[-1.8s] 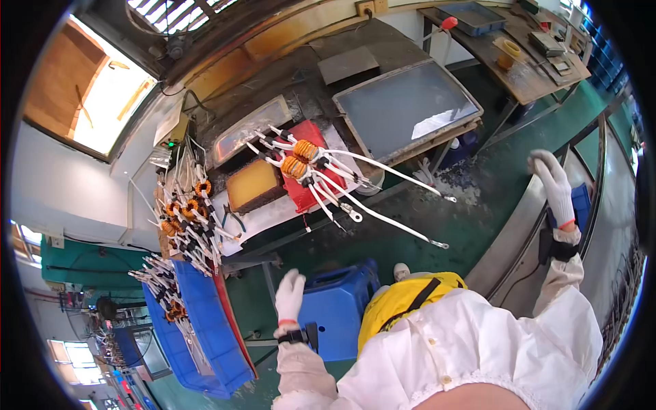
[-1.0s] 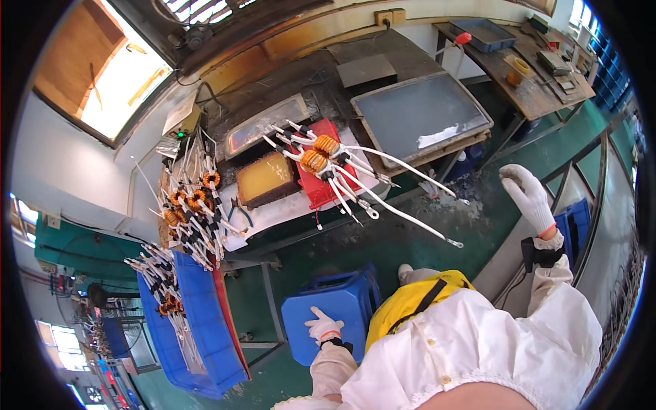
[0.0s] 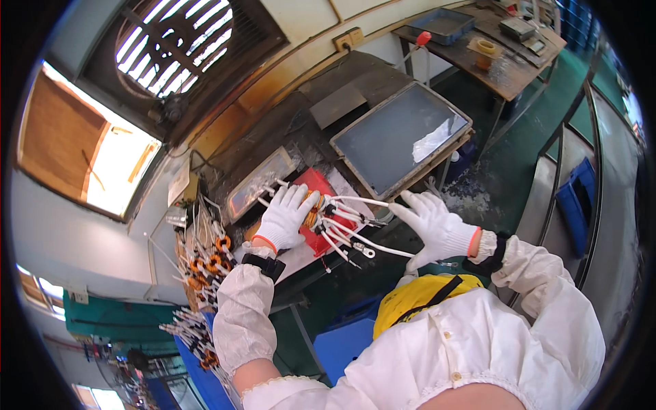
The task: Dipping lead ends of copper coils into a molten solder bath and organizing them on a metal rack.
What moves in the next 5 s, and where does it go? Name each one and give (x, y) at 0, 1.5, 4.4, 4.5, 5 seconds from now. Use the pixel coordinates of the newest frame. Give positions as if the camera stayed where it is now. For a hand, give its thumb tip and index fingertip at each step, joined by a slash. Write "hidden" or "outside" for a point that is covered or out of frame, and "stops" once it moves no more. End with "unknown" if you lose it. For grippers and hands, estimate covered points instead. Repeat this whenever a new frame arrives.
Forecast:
pair of copper coils with white leads: (309, 209) (410, 141) (598, 111) (599, 108) (598, 100)
left hand: (301, 233)/(315, 192) (421, 148)/(449, 108) (604, 126)/(606, 122) (605, 123)/(606, 120) (606, 114)/(606, 111)
right hand: (413, 261)/(397, 203) (542, 180)/(543, 159) (574, 300)/(567, 313) (574, 319)/(563, 333) (586, 308)/(584, 327)

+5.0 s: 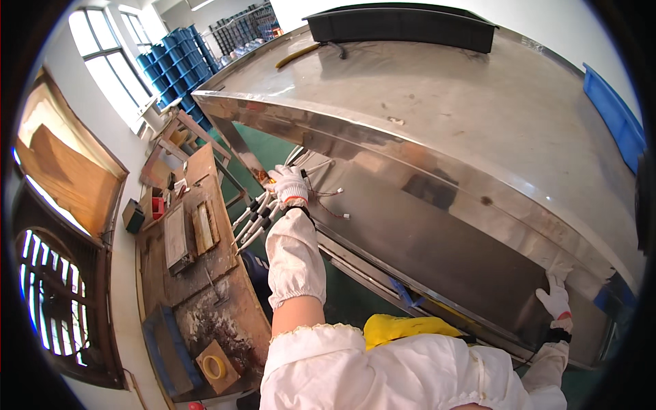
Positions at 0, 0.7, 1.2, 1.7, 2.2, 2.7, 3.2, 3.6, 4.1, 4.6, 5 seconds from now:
left hand: (296, 177)/(291, 170) (337, 220)/(342, 222) (404, 224)/(407, 223) (474, 286)/(474, 281) (501, 366)/(500, 357) (497, 408)/(497, 402) outside outside outside outside outside
right hand: (538, 295)/(549, 279) (567, 335)/(576, 348) (563, 338)/(556, 352) (540, 360)/(531, 356) outside outside unknown

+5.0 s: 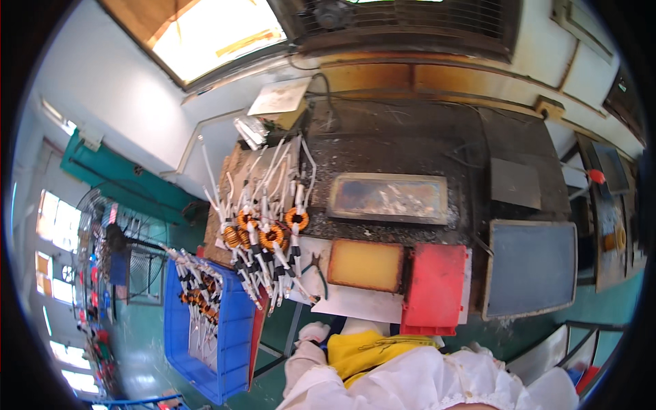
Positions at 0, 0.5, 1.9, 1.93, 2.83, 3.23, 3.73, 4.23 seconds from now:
flat metal scraper: (480, 242) hidden (485, 226) (488, 231) (486, 215) (470, 176) (352, 182) (355, 178)
left hand: (327, 326)/(322, 327) (306, 317)/(306, 313) (234, 304)/(224, 294) (234, 302)/(225, 293) (234, 303)/(229, 299) stops
right hand: (460, 353)/(466, 343) (419, 365)/(439, 358) (490, 239)/(491, 232) (492, 239)/(493, 232) (495, 203)/(496, 200) (505, 168)/(504, 164) (373, 157)/(378, 155) (367, 156)/(372, 155)

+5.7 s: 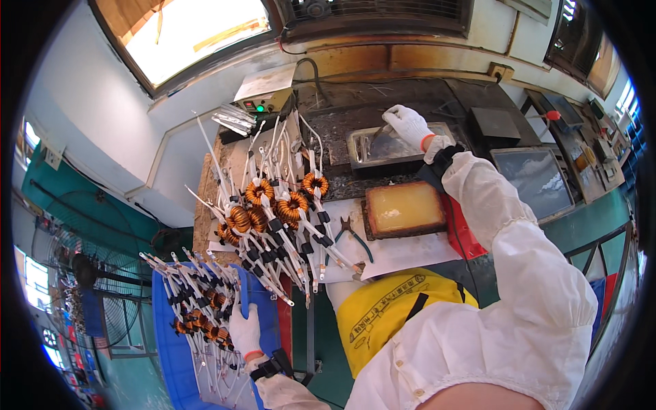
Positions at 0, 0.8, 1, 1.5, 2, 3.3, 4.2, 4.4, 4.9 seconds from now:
flat metal scraper: (375, 134) (428, 131) (440, 130) (439, 114) (446, 137) (396, 118) (441, 116) (445, 117) (457, 113)
right hand: (384, 114)/(385, 117) (439, 114)/(438, 116) (450, 114)/(449, 116) (460, 107)/(456, 107) (459, 127)/(454, 126) (414, 105)/(412, 106) (456, 109)/(455, 109) (460, 110)/(459, 110) (470, 101)/(469, 103)

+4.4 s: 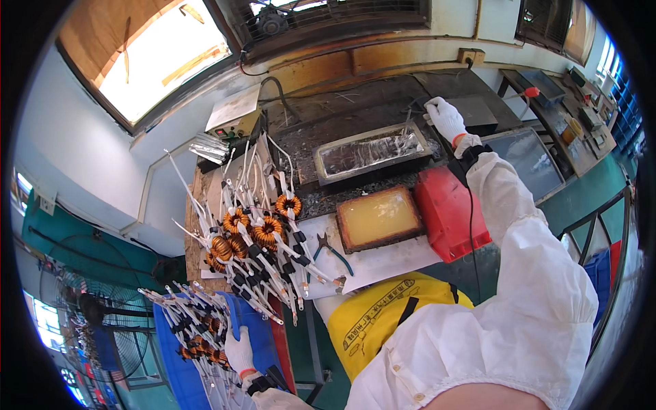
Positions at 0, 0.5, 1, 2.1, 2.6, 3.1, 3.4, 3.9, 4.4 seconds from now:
flat metal scraper: (414, 115) (426, 109) (414, 110) (465, 141) (442, 126) (441, 125) (463, 136) hidden hidden
right hand: (429, 105)/(428, 105) (438, 94)/(438, 96) (423, 103)/(424, 101) (472, 126)/(469, 127) (455, 106)/(451, 111) (463, 102)/(459, 105) (470, 121)/(467, 124) (475, 150)/(471, 144) (449, 208)/(448, 194)

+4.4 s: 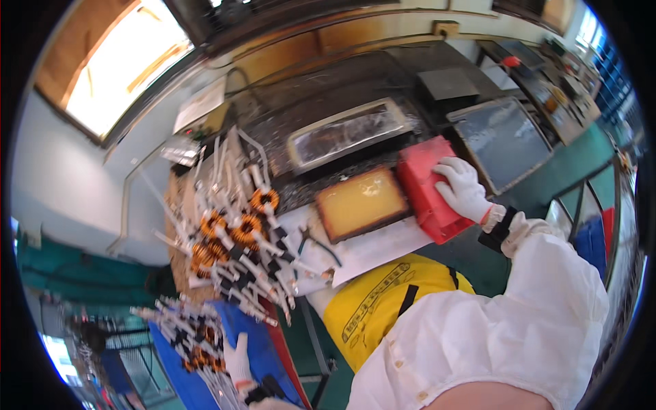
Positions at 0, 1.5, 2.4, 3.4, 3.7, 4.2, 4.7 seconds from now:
copper coil with white leads: (204, 254) (204, 254) (204, 254) (207, 242) (181, 243) (306, 237) (476, 192)
left hand: (243, 336)/(231, 331) (239, 325)/(226, 317) (238, 319)/(231, 323) (220, 235)/(205, 241) (188, 236)/(188, 235) (317, 238)/(306, 217) (475, 203)/(458, 183)
right hand: (441, 186)/(439, 171) (446, 183)/(446, 174) (445, 178)/(444, 170) (449, 187)/(449, 174) (448, 186)/(447, 172) (450, 189)/(451, 179) (468, 225)/(455, 207)

